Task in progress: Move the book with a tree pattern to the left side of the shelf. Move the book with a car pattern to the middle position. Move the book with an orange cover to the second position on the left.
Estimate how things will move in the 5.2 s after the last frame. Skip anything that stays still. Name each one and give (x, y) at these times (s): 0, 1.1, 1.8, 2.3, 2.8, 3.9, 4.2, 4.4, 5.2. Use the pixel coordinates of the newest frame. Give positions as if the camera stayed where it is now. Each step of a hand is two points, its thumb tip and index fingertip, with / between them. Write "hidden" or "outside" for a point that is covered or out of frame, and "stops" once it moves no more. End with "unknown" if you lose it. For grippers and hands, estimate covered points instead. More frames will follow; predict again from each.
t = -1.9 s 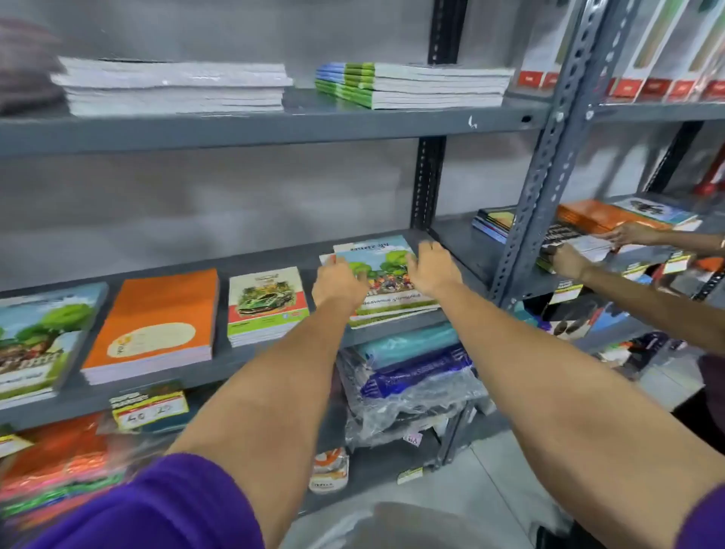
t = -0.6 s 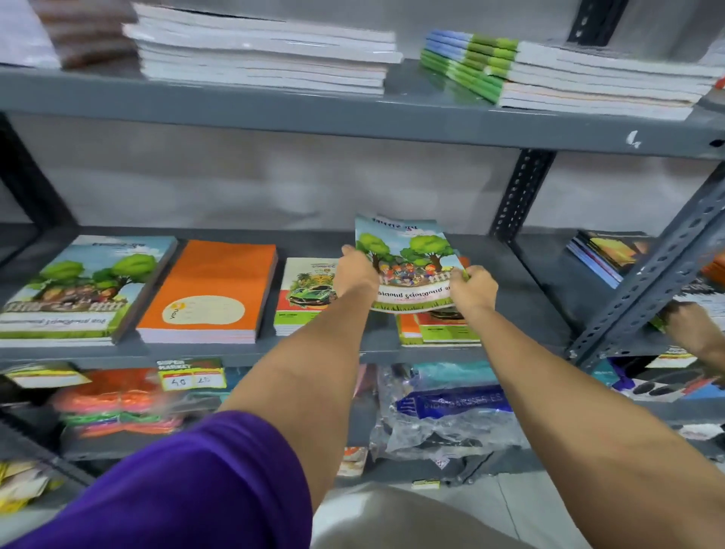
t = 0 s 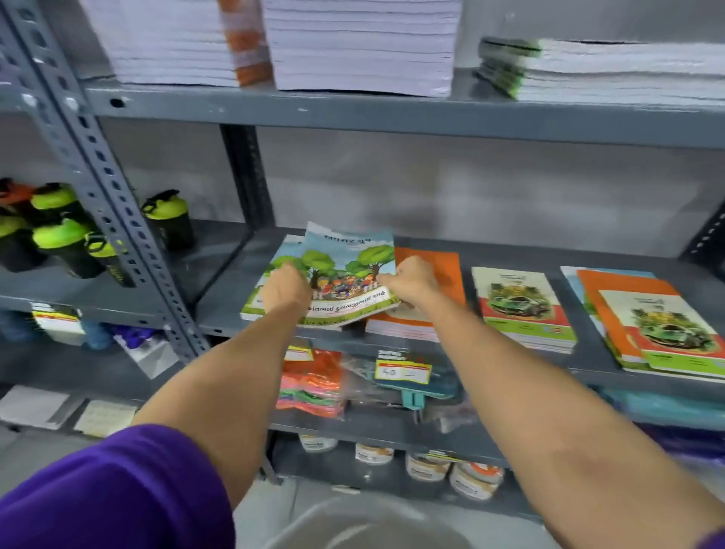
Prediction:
tree-pattern book: (346, 275) (298, 295) stops
car-pattern book: (666, 331) (666, 331) (682, 317) (566, 295) (534, 308) (528, 312) stops
orange-cover book: (606, 300) (606, 300) (606, 300) (606, 300) (606, 300) (642, 287) (523, 281) (447, 288) (416, 299)
left hand: (288, 280)/(290, 282) (518, 290)/(510, 288) (636, 310)/(612, 307) (522, 283)/(511, 289) (504, 304)/(489, 291) (585, 276)/(573, 282) (470, 266)/(457, 276) (401, 280)/(394, 289) (486, 295)/(483, 287)
right hand: (373, 280)/(388, 289) (602, 309)/(611, 301) (683, 316)/(719, 337) (582, 295)/(598, 315) (572, 297)/(586, 312) (701, 296)/(714, 307) (555, 289)/(564, 294) (478, 299)/(490, 303) (588, 294)/(601, 297)

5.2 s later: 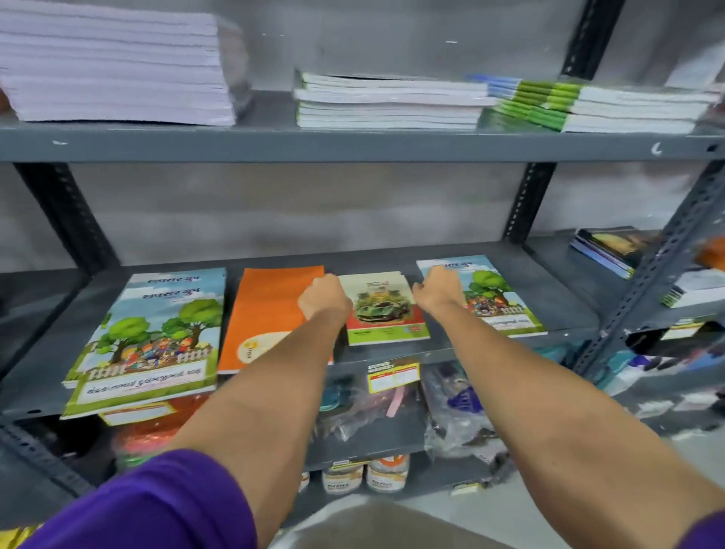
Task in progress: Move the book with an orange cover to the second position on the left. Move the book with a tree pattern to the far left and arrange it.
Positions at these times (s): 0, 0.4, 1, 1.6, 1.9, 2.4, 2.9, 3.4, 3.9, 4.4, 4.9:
tree-pattern book: (487, 295) (492, 291) (500, 299) (414, 258) (258, 274) (136, 329) (129, 330) (129, 333) (140, 317) (142, 315) (149, 314)
left hand: (342, 302)/(340, 295) (465, 312)/(450, 305) (452, 302)/(439, 299) (353, 262)/(351, 265) (213, 281)/(210, 285) (101, 348)/(92, 345) (118, 312)/(103, 340) (88, 419)/(112, 321) (101, 391)/(79, 311) (94, 397)/(76, 358) (102, 391)/(74, 361)
right hand: (423, 285)/(434, 285) (505, 310)/(521, 314) (510, 311)/(525, 331) (430, 259)/(454, 280) (290, 271)/(320, 278) (171, 329)/(201, 339) (157, 319)/(194, 336) (161, 408)/(188, 323) (155, 386)/(198, 350) (161, 386)/(198, 352) (167, 371)/(207, 339)

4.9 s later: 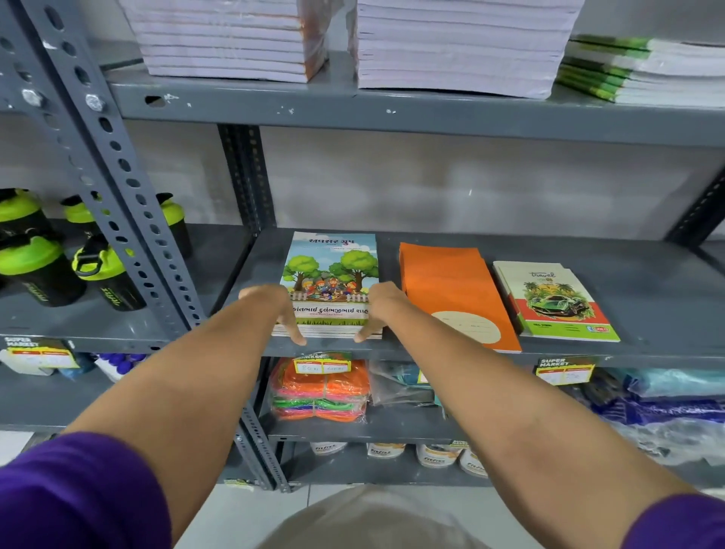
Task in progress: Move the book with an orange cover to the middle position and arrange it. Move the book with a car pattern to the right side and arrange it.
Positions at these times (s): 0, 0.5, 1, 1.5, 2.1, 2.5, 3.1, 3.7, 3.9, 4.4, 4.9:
orange-cover book: (454, 295) (454, 295) (451, 287) (450, 285) (449, 283) (449, 283) (455, 282) (444, 283) stops
left hand: (310, 344)/(275, 313) (414, 356)/(388, 296) (445, 345)/(410, 304) (437, 342)/(415, 310) (427, 347)/(406, 320) (424, 347)/(404, 324) (471, 334)/(432, 274) (560, 345)/(512, 295) (556, 340)/(510, 294) (546, 333)/(505, 294) (533, 344)/(499, 302)
right hand: (353, 335)/(381, 309) (461, 359)/(456, 296) (465, 347)/(454, 291) (481, 346)/(483, 288) (474, 346)/(493, 314) (474, 347)/(493, 317) (521, 335)/(536, 316) (581, 348)/(572, 297) (579, 344)/(573, 292) (577, 345)/(588, 319) (573, 345)/(589, 323)

